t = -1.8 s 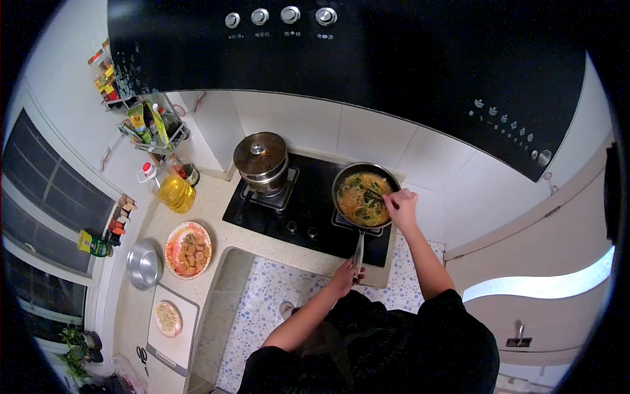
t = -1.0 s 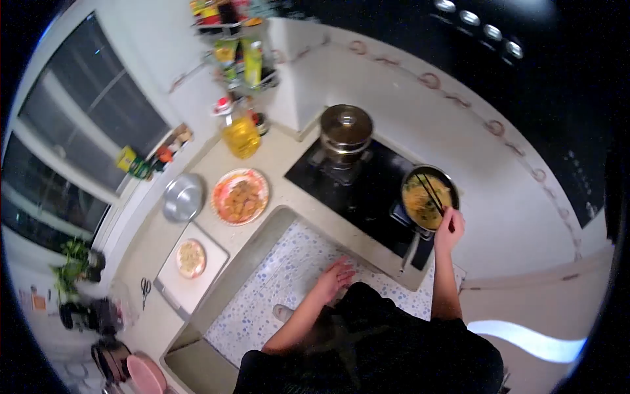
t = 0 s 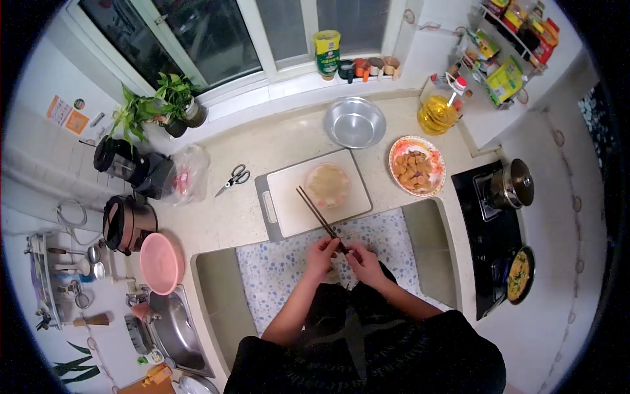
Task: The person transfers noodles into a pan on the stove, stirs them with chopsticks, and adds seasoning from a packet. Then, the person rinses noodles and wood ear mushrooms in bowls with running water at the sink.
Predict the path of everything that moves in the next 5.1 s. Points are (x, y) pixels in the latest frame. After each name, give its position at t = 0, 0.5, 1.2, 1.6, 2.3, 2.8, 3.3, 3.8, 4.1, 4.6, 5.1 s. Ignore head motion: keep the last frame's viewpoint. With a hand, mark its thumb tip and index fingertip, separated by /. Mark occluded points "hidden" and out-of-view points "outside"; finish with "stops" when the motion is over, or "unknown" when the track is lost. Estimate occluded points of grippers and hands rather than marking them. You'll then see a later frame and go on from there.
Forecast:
dark chopsticks: (323, 220) (314, 195) stops
long-handled wire strainer: hidden hidden hidden hidden (177, 323) (177, 323) (178, 321) (188, 317) (173, 323) (168, 330) (163, 309)
left hand: (336, 241)/(339, 244) (326, 208)/(328, 212) (320, 214)/(323, 219) (287, 269)/(290, 266) (248, 367)/(247, 362) (197, 361)/(192, 362) (196, 344)/(191, 345) (200, 342)/(199, 343) (184, 341)/(185, 343) (183, 364)/(191, 365) (180, 358)/(185, 358)
right hand: (349, 257)/(349, 250) (333, 225)/(334, 231) (335, 232)/(337, 236) (326, 260)/(330, 261) (242, 324)/(244, 322) (187, 329)/(185, 326) (170, 316)/(168, 312) (174, 320)/(173, 317) (177, 324)/(176, 321) (188, 347)/(191, 345) (199, 354)/(201, 352)

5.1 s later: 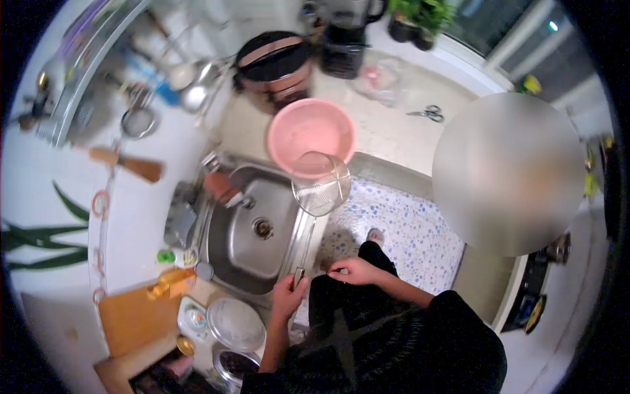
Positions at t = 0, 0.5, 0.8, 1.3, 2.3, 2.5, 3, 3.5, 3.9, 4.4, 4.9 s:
long-handled wire strainer: (319, 195) (491, 186) (530, 205) (535, 198) (529, 196) stops
left hand: (304, 278)/(306, 280) (463, 240)/(457, 239) (508, 234)/(504, 235) (526, 211)/(522, 211) (519, 202)/(516, 195) (542, 220)/(547, 210) (496, 329)/(491, 332) (419, 385)/(411, 382) (387, 389)/(380, 383) (321, 391)/(317, 379) (260, 378)/(262, 366)
right hand: (333, 277)/(331, 275) (457, 252)/(452, 245) (497, 247)/(498, 238) (515, 225)/(518, 218) (512, 223)/(514, 219) (515, 250)/(514, 249) (463, 335)/(462, 336) (402, 368)/(400, 364) (376, 364)/(376, 362) (343, 343)/(341, 343) (313, 340)/(315, 338)

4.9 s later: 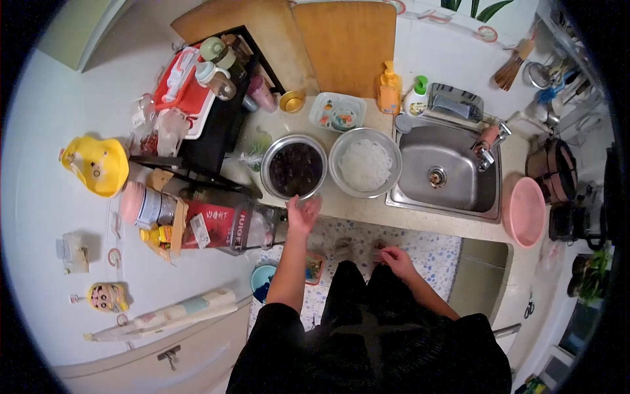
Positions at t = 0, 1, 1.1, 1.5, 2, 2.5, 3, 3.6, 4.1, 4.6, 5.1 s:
steel bowl of dark food pieces: (294, 167) (284, 159) (292, 156) (383, 176) (451, 212) (456, 211) stops
left hand: (295, 196)/(307, 196) (278, 191)/(279, 184) (281, 191)/(281, 182) (359, 210)/(361, 193) (432, 230)/(435, 223) (439, 215)/(443, 210) (440, 206)/(442, 201) (432, 207)/(438, 199) stops
right hand: (382, 253)/(379, 253) (373, 248)/(371, 248) (382, 247)/(378, 246) (438, 259)/(442, 253) (490, 253)/(497, 243) (466, 208)/(483, 200) (456, 206)/(461, 192) (457, 197)/(465, 191) (459, 199)/(479, 189) (450, 209)/(456, 202) (450, 199)/(461, 187)

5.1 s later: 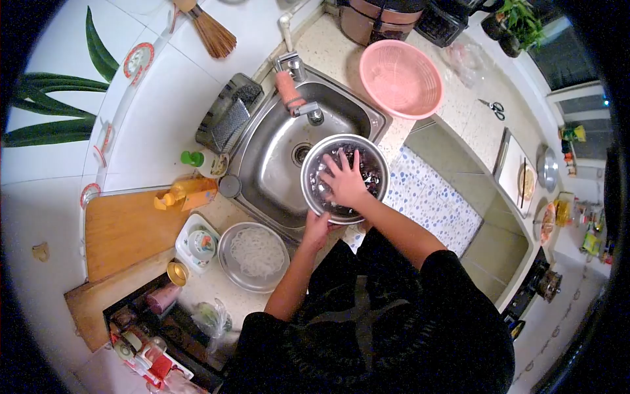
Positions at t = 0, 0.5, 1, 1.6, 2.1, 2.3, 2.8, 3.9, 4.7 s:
right hand: (329, 195)/(323, 173) (347, 204)/(338, 185) (341, 188)/(333, 174) (334, 198)/(324, 177) (351, 213)/(338, 188) (345, 203)/(336, 184) (358, 213)/(342, 193) (350, 197)/(339, 175) (344, 202)/(339, 179)

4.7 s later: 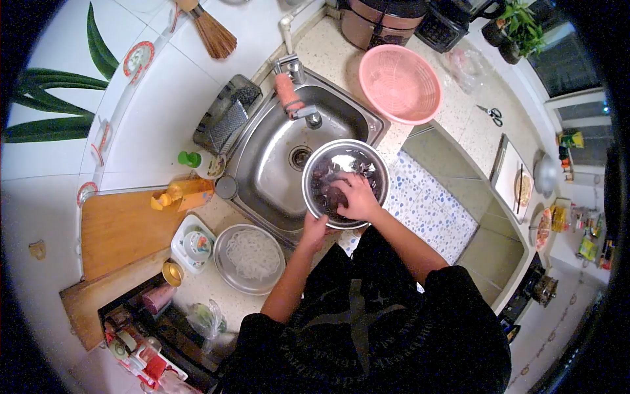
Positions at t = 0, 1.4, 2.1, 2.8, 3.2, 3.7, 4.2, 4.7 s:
steel bowl of dark food pieces: (345, 184) (346, 184) (345, 184) (318, 175) (303, 167) (297, 163) (288, 165) (279, 163)
left hand: (327, 217)/(323, 200) (325, 216)/(320, 200) (327, 217)/(320, 199) (310, 216)/(299, 201) (298, 206)/(286, 191) (290, 199)/(281, 187) (280, 190)/(269, 175) (270, 175)/(252, 168)
right hand: (340, 206)/(336, 183) (337, 203)/(344, 171) (327, 189)/(327, 156) (303, 182)/(296, 161) (290, 178)/(283, 160) (284, 175)/(279, 161) (275, 175)/(273, 163) (270, 171)/(268, 162)

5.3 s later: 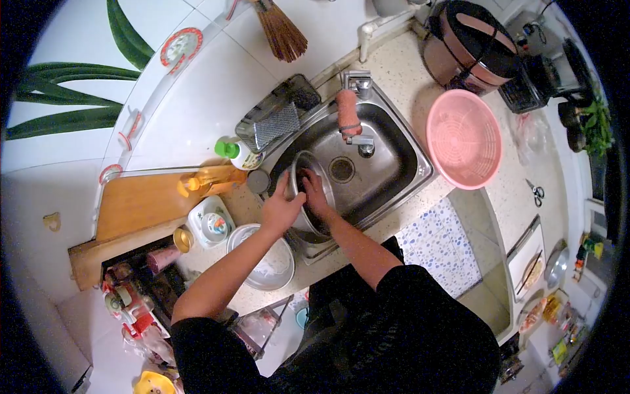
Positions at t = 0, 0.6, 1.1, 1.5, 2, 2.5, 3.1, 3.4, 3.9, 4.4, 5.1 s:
steel bowl of dark food pieces: (310, 195) (334, 194) (345, 177) (351, 173) stops
left hand: (302, 196)/(284, 173) (317, 224)/(314, 212) (332, 208)/(327, 199) (340, 200)/(335, 193) (343, 195)/(337, 189) (343, 198)/(335, 194) (252, 284)/(229, 282) (257, 283)/(249, 272) (264, 284)/(262, 271) stops
right hand: (303, 180)/(304, 169) (335, 197)/(329, 180) (361, 113)/(354, 88) (359, 110)/(355, 95) (384, 157)/(384, 139) (372, 190)/(370, 176) (294, 256)/(284, 245) (264, 264)/(248, 249) (259, 269)/(257, 264) (264, 275)/(241, 257) (254, 271)/(247, 265)

